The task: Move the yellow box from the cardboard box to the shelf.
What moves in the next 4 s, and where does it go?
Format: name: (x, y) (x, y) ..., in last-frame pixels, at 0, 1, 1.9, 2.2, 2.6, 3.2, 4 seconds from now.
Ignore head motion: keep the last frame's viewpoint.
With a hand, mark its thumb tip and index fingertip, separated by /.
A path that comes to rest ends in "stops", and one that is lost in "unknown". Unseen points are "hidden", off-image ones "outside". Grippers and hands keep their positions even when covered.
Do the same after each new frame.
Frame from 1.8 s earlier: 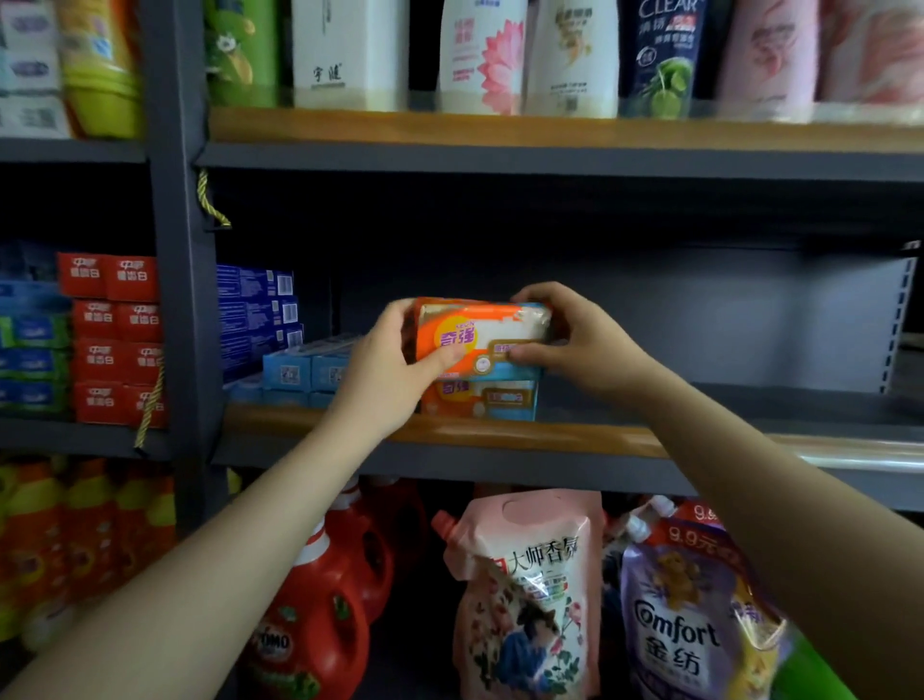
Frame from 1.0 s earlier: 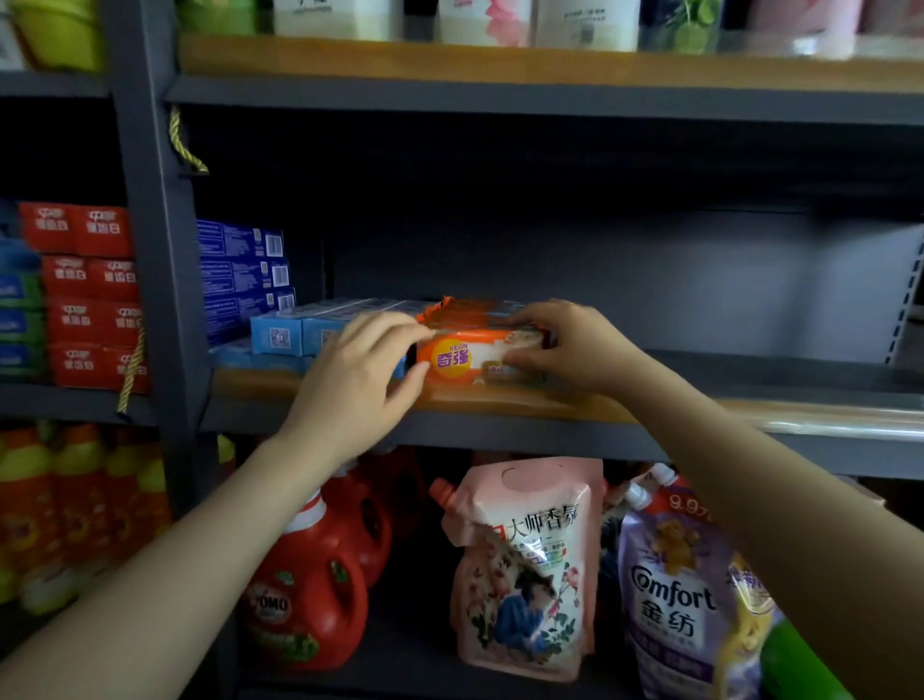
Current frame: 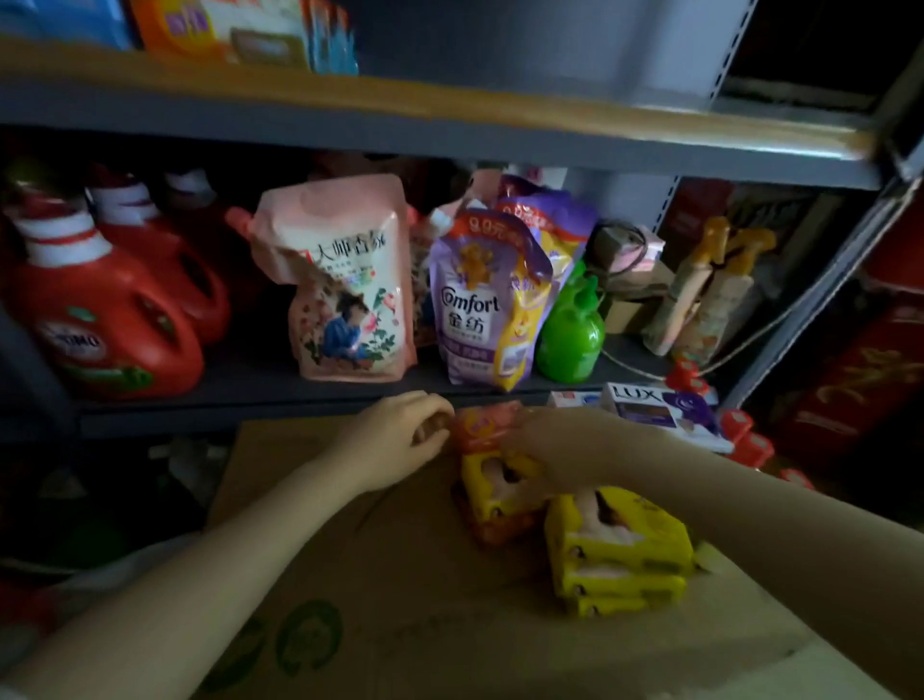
yellow soap box: (502, 483) (483, 471) outside (385, 72) (388, 84) (382, 78) (410, 74)
yellow soap box: (618, 530) (573, 518) (508, 1) outside (381, 37) (384, 39) (429, 38)
left hand: (450, 424)/(459, 405) (477, 522)/(466, 429) outside (379, 45)/(361, 21) (278, 20)/outside (300, 41)/outside (318, 29)/outside
right hand: (507, 494)/(494, 450) (572, 557)/(547, 492) (475, 56)/outside (434, 7)/outside (370, 47)/outside (390, 84)/(383, 4) (448, 84)/(439, 15)

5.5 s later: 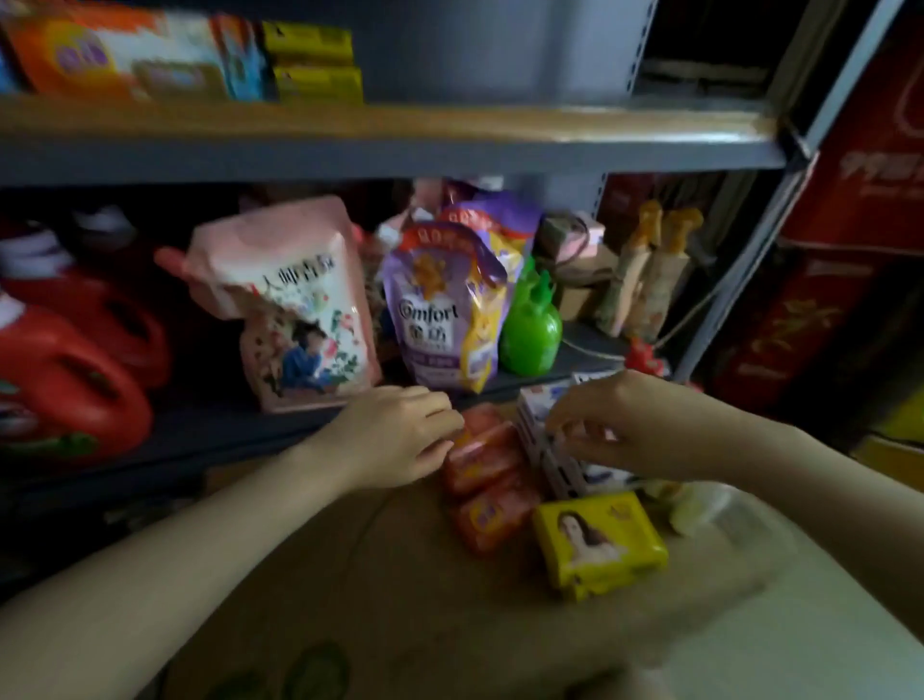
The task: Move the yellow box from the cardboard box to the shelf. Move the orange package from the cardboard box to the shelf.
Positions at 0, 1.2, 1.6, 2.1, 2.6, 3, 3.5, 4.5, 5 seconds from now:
yellow soap box: (599, 537) (689, 375) (566, 37) outside (343, 23) (308, 48) (300, 44) (310, 44) (310, 44)
yellow soap box: (606, 580) (555, 486) (373, 37) (328, 44) (317, 69) (319, 89) (315, 81) stops
orange wrapped soap bar: (479, 430) hidden hidden hidden hidden hidden hidden (475, 428) (359, 402)
left hand: (450, 441)/(452, 435) (564, 537)/(546, 437) (363, 52)/outside (342, 48)/outside (297, 4)/outside (233, 41)/(245, 7) (246, 54)/outside (485, 454)/(456, 421) (363, 430)/(334, 382)
right hand: (555, 444)/(543, 435) (694, 403)/(664, 331) (567, 54)/(578, 11) outside (346, 32)/outside (318, 97)/(295, 20) (309, 60)/(297, 13) (506, 402)/(494, 402) (480, 441)/(464, 429)

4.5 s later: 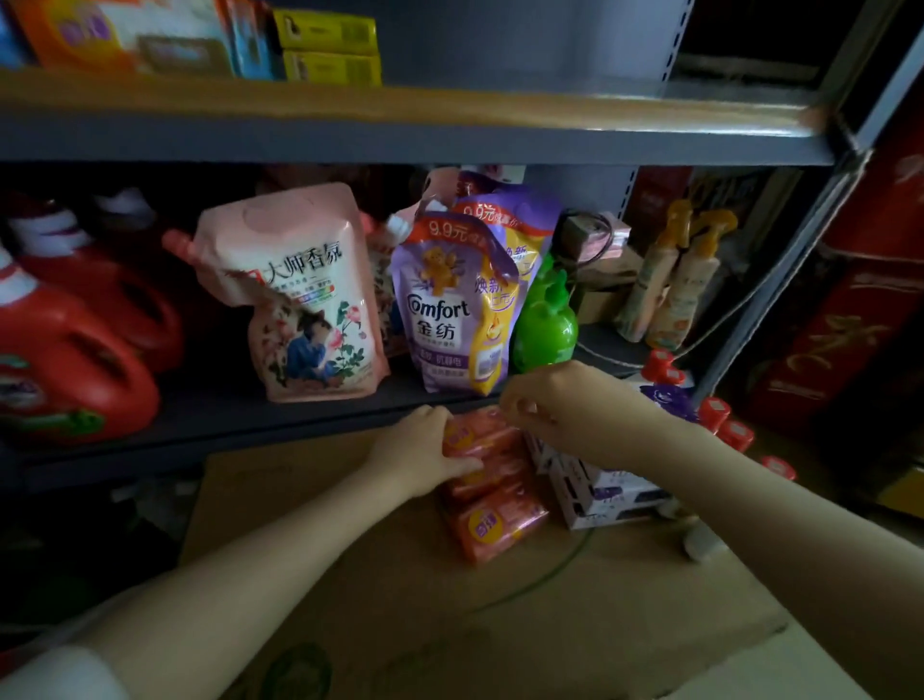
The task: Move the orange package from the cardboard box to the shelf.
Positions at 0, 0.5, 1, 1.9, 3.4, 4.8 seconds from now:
orange wrapped soap bar: (479, 432) (357, 397) (365, 324) (344, 58) (328, 65) (328, 65)
orange wrapped soap bar: (488, 473) (473, 468) (450, 453) outside (320, 55) hidden
left hand: (487, 460)/(460, 423) (357, 426)/(332, 376) (361, 357)/(328, 303) (312, 56)/outside (225, 14)/outside (464, 428)/(454, 393)
right hand: (508, 407)/(496, 405) (483, 445)/(467, 431) (458, 478)/(440, 425) (399, 35)/outside (323, 95)/(313, 12) (510, 512)/(480, 483)

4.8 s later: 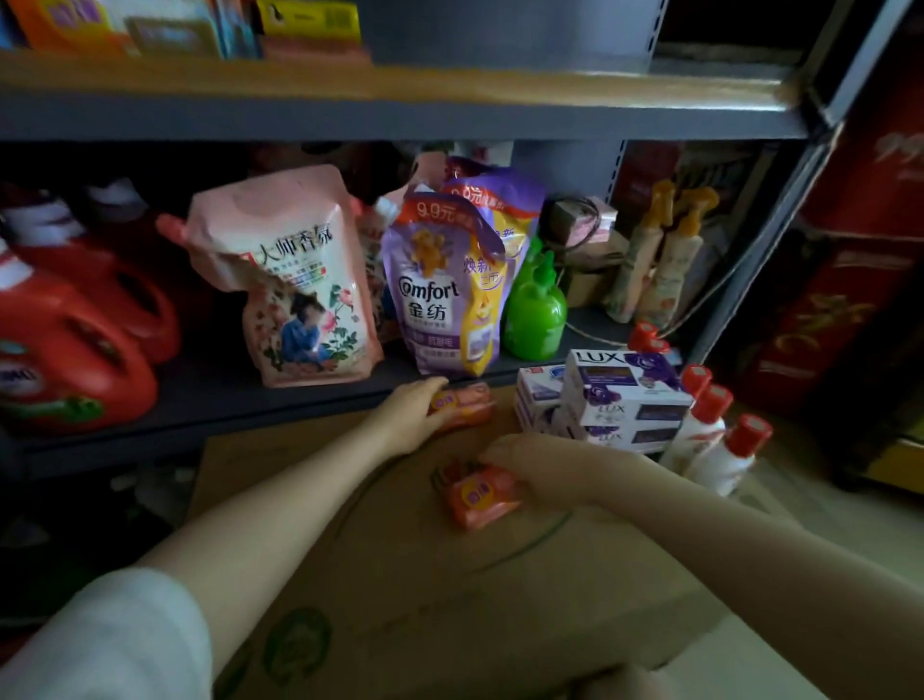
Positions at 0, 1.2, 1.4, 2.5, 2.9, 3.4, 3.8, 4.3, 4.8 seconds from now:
orange wrapped soap bar: hidden hidden hidden (343, 48) (331, 45) (306, 27) hidden hidden hidden
orange wrapped soap bar: (462, 404) (290, 216) (215, 103) outside outside outside outside (342, 17) (295, 4)
orange wrapped soap bar: (484, 495) (304, 249) (226, 147) outside (155, 10) outside outside (340, 53) (296, 47)
left hand: (458, 406)/(447, 373) (326, 273)/(283, 199) (256, 200)/(222, 84) (191, 34)/outside (179, 53)/outside (178, 41)/outside outside (354, 30)/outside outside
right hand: (504, 482)/(474, 457) (322, 284)/(343, 219) (317, 41)/(326, 25) (330, 41)/(323, 15) (328, 30)/(324, 42) (313, 62)/(318, 42) (347, 24)/(352, 6) outside/(345, 9) (328, 56)/(315, 5)

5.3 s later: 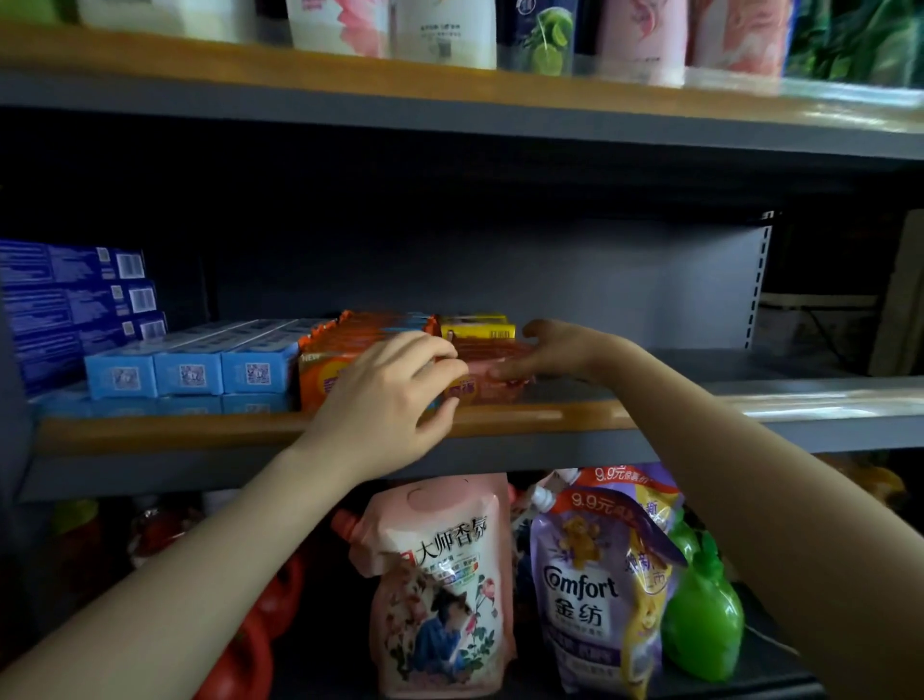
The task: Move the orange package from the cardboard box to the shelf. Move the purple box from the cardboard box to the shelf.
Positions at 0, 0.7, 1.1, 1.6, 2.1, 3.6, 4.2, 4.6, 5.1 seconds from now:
purple and white LUX soap box: outside outside outside outside (850, 529) (580, 370) (556, 355) (557, 350) hidden
purple and white LUX soap box: hidden hidden outside outside (796, 635) (593, 390) (585, 383) stops
left hand: (450, 396)/(457, 373) (481, 492)/(489, 471) outside outside (776, 665)/(682, 542) (523, 371)/(528, 358) (520, 394)/(515, 352) (507, 388)/(515, 369) (475, 398)/(494, 363)
right hand: (494, 375)/(496, 354) (584, 380)/(582, 359) outside/(794, 690) outside/(873, 666) (847, 581)/(852, 481) (560, 378)/(544, 358) (553, 352)/(548, 348) (562, 358)/(556, 346) (504, 360)/(491, 348)

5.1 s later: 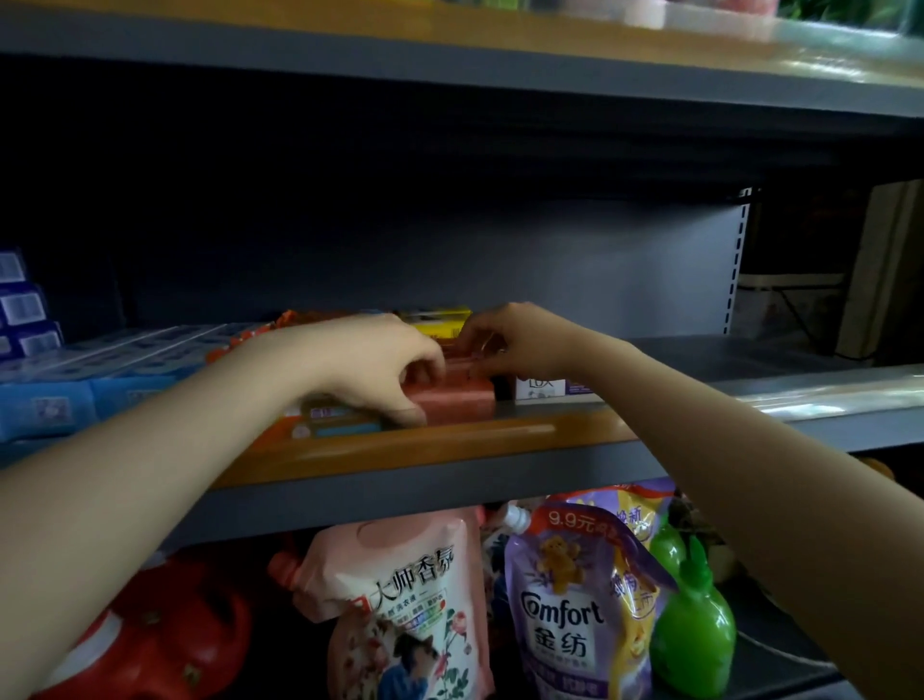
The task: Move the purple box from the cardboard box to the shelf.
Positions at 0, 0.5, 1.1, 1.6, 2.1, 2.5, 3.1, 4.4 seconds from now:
purple and white LUX soap box: outside outside outside outside outside outside (805, 692) (568, 361)
purple and white LUX soap box: outside outside outside outside outside outside outside (562, 302)
left hand: (432, 413)/(455, 369) (440, 415)/(454, 363) (583, 414)/(582, 395) outside outside outside outside (523, 277)/(488, 282)
right hand: (466, 364)/(452, 350) (475, 350)/(469, 351) (667, 495)/(643, 485) outside outside outside outside (563, 390)/(536, 361)

